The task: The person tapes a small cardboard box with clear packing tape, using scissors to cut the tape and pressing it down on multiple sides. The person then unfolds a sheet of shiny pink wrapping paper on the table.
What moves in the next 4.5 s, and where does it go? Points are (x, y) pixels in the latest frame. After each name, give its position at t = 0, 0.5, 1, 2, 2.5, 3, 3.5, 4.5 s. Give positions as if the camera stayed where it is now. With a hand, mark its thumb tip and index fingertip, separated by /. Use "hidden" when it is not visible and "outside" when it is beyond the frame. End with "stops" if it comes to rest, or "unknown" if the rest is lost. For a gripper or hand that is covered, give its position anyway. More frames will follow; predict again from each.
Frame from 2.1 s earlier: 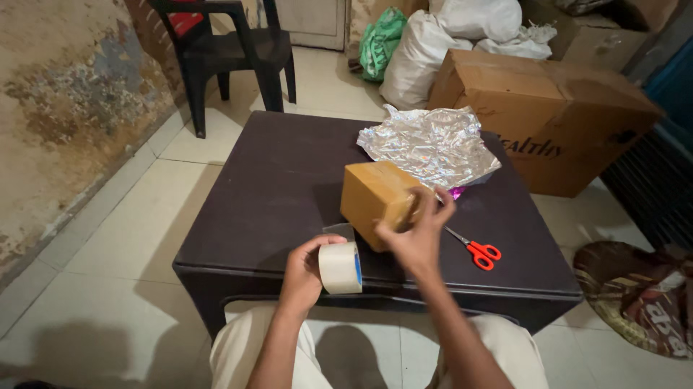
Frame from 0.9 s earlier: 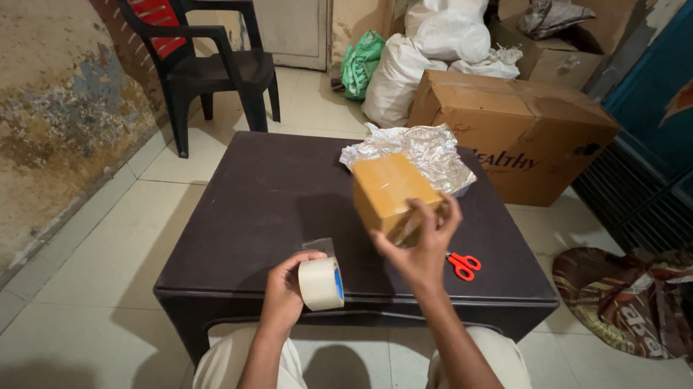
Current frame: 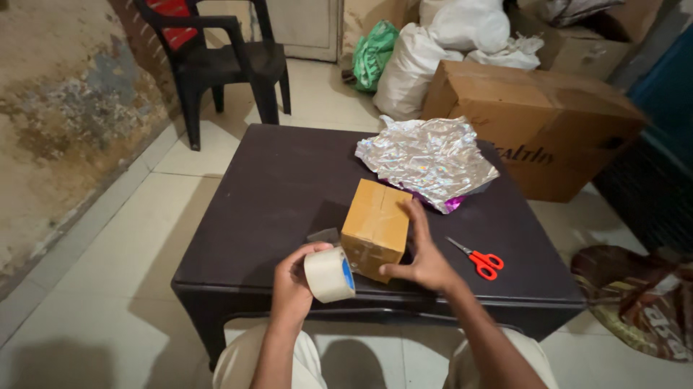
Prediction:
small brown cardboard box: (376, 228) (381, 208) (404, 182) (390, 177) (391, 237) (405, 240) (395, 242) (392, 225)
left hand: (327, 263)/(329, 248) (327, 257)/(329, 245) (333, 257)/(335, 244) (333, 262)/(335, 246) (316, 249)/(323, 243) (328, 248)/(339, 247) (326, 250)/(331, 242) (332, 251)/(341, 247)
right hand: (380, 270)/(409, 196) (405, 201)/(417, 181) (420, 146)/(430, 167) (440, 169)/(408, 165) (439, 264)/(392, 246) (407, 286)/(388, 269) (408, 271)/(418, 251) (404, 214)/(396, 204)

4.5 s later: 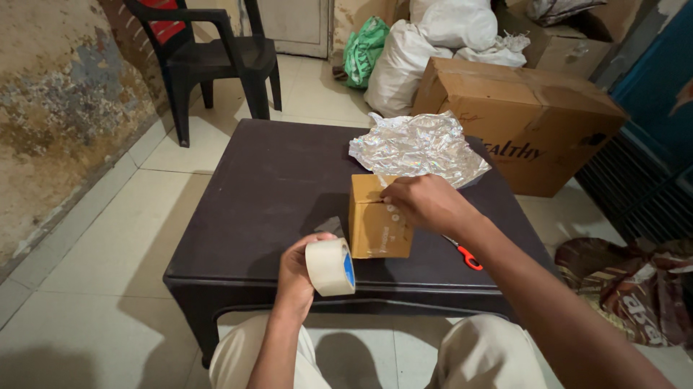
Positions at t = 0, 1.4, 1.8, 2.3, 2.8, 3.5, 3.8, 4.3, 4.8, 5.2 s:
roll of clear packing tape: (330, 267) (342, 272) (365, 286) (381, 300) (385, 305) (384, 272) (383, 273) (384, 273) (382, 279) (377, 303)
left hand: (323, 244)/(332, 240) (340, 251)/(347, 247) (358, 273)/(365, 256) (367, 261)/(355, 246) (370, 267)/(371, 263) (383, 206)/(381, 204) (377, 210)/(376, 206) (373, 213)/(364, 194) (375, 214)/(355, 191) (376, 211)/(357, 198)
right hand: (393, 206)/(385, 197) (391, 230)/(382, 216) (396, 274)/(392, 259) (379, 300)/(393, 251) (382, 305)/(395, 258) (383, 242)/(421, 218) (383, 238)/(417, 218) (382, 242)/(415, 222) (379, 250)/(408, 232) (374, 270)/(409, 254)

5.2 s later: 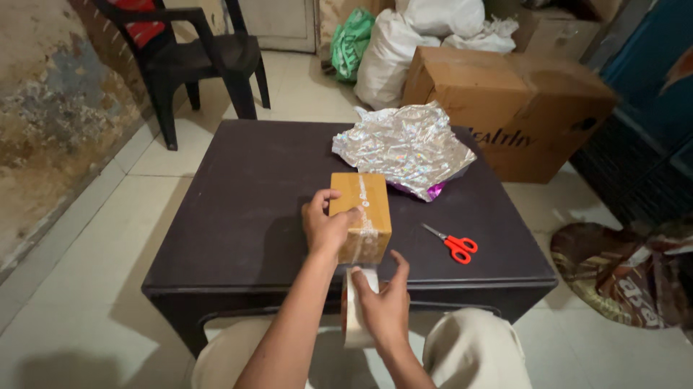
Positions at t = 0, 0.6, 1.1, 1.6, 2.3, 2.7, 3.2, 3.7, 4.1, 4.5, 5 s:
roll of clear packing tape: (361, 307) (361, 307) (360, 303) (358, 305) (356, 301) (355, 299) (360, 299) (358, 298) (361, 298) (359, 298) (353, 293)
left hand: (359, 211)/(339, 197) (345, 299)/(350, 244) (342, 289)/(362, 265) (350, 284)/(364, 270) (345, 281)/(363, 266) (347, 278)/(364, 264) (348, 280)/(364, 264) (351, 277)/(365, 264) (352, 280)/(365, 265) (352, 280)/(365, 265) (348, 274)/(360, 258)
right hand: (356, 273)/(394, 254) (360, 273)/(394, 257) (361, 274)/(399, 249) (357, 236)/(363, 224) (365, 246)/(367, 220) (364, 257)/(367, 223) (349, 246)/(367, 224) (367, 252)/(368, 224) (447, 221)/(444, 210) (464, 253)/(452, 234) (467, 257)/(468, 249)

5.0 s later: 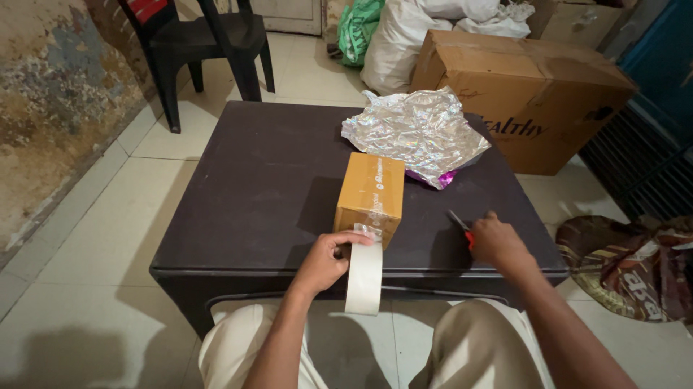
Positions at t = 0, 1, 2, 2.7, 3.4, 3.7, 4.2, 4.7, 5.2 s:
roll of clear packing tape: (364, 278) (356, 285) stops
red-handled scissors: (468, 232) (414, 250) (402, 242) (406, 239) (405, 236) (400, 238) (414, 231) (405, 242) (389, 237)
right hand: (477, 244)/(477, 236) (432, 238)/(408, 263) (421, 237)/(412, 244) (423, 229)/(399, 237) (422, 231)/(402, 231) (417, 233)/(414, 226) (435, 223)/(420, 226) (418, 244)/(412, 228) (400, 242)/(386, 211)

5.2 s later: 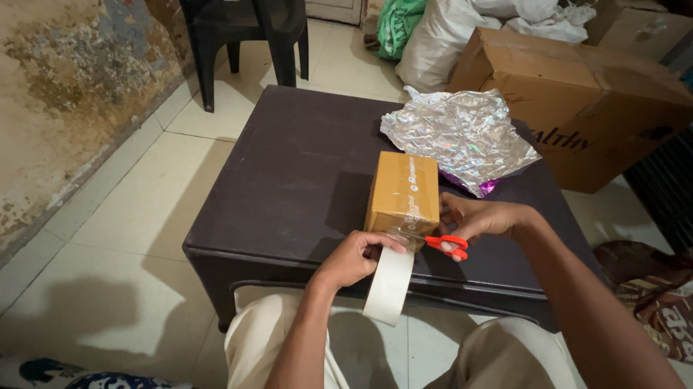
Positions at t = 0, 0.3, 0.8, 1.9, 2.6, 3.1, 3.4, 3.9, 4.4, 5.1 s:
small brown cardboard box: (403, 199) (403, 199) (403, 199) (403, 199) (426, 190) (426, 190) (425, 190) (429, 190) (421, 193) (423, 190)
roll of clear packing tape: (389, 284) (388, 286) (388, 291) (392, 295) (395, 293) (397, 291) (395, 290) (387, 281) (376, 273) (374, 272)
red-handled scissors: (435, 242) (434, 238) (458, 259) (511, 240) (520, 242) stops
left hand: (390, 267)/(404, 252) (392, 268)/(405, 254) (390, 272)/(406, 257) (389, 273)/(409, 261) (397, 268)/(410, 256) (397, 266)/(409, 254) (396, 267)/(407, 255) (383, 260)/(394, 246) (373, 253)/(377, 237) (371, 251)/(373, 232)
right hand: (444, 247)/(427, 213) (448, 243)/(434, 211) (470, 279)/(453, 248) (522, 249)/(518, 251) (432, 219)/(450, 185) (434, 226)/(443, 187) (432, 233)/(440, 192) (426, 208)/(450, 189) (393, 182)/(443, 157) (461, 225)/(421, 134)

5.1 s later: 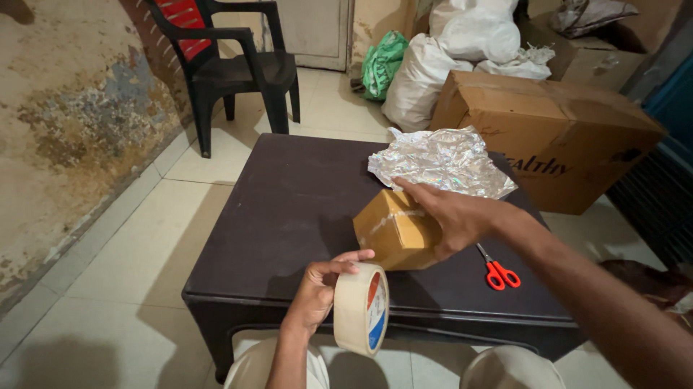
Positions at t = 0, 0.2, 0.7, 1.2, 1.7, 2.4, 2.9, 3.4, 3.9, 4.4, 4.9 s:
small brown cardboard box: (398, 229) (398, 240) (396, 240) (403, 241) stops
roll of clear packing tape: (362, 309) (360, 308) (360, 305) (359, 311) (364, 317) (373, 322) (370, 323) (369, 334) (388, 342) (409, 337) (431, 333)
left hand: (358, 288)/(358, 271) (358, 288)/(358, 270) (354, 290)/(356, 271) (356, 291)/(359, 272) (360, 298)/(367, 279) (369, 300)/(378, 281) (366, 303)/(376, 283) (365, 310)/(374, 296) (389, 317)/(398, 303) (397, 315)/(415, 305) (423, 322)/(433, 293)
right hand: (439, 258)/(395, 178) (437, 257)/(375, 200) (400, 255)/(387, 232) (398, 252)/(390, 236) (420, 231)/(401, 214) (419, 209)/(421, 204) (421, 223)/(418, 198) (418, 271)/(403, 238) (399, 291)/(406, 303) (414, 291)/(415, 287) (429, 276)/(436, 272)

